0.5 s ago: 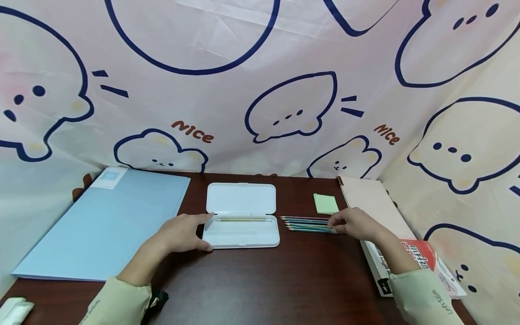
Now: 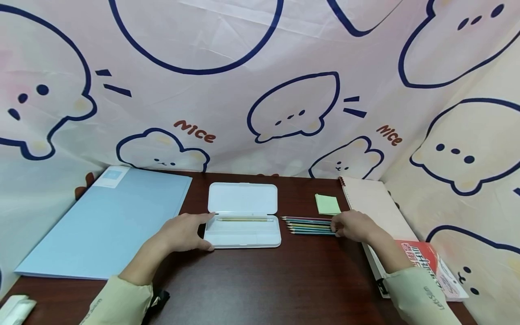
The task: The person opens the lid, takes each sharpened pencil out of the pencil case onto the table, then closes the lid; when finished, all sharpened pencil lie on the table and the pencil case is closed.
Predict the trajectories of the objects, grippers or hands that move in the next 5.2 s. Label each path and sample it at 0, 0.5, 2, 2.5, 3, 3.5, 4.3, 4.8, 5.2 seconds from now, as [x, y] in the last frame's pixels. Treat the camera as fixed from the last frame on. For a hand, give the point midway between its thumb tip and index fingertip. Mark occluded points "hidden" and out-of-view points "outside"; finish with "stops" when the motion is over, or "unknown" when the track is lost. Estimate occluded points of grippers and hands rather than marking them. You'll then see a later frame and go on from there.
yellow pencil: [245, 218] [245, 218] [242, 224] [245, 231] [248, 228] [281, 212] [317, 229] [318, 234] [317, 233]
right hand: [331, 233] [324, 228] [252, 227] [252, 231] [254, 229] [288, 218] [327, 231] [329, 236] [330, 236]

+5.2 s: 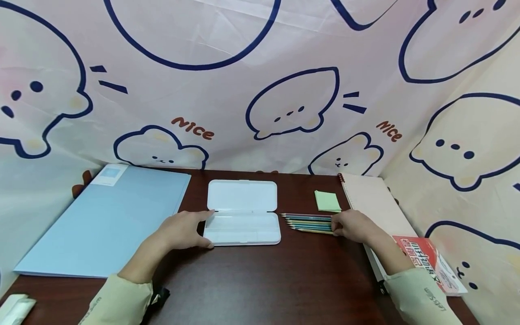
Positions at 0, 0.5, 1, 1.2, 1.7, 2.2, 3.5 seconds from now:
right hand: [329, 233] [326, 231] [313, 221] [297, 210] [270, 189] [268, 185] [266, 231]

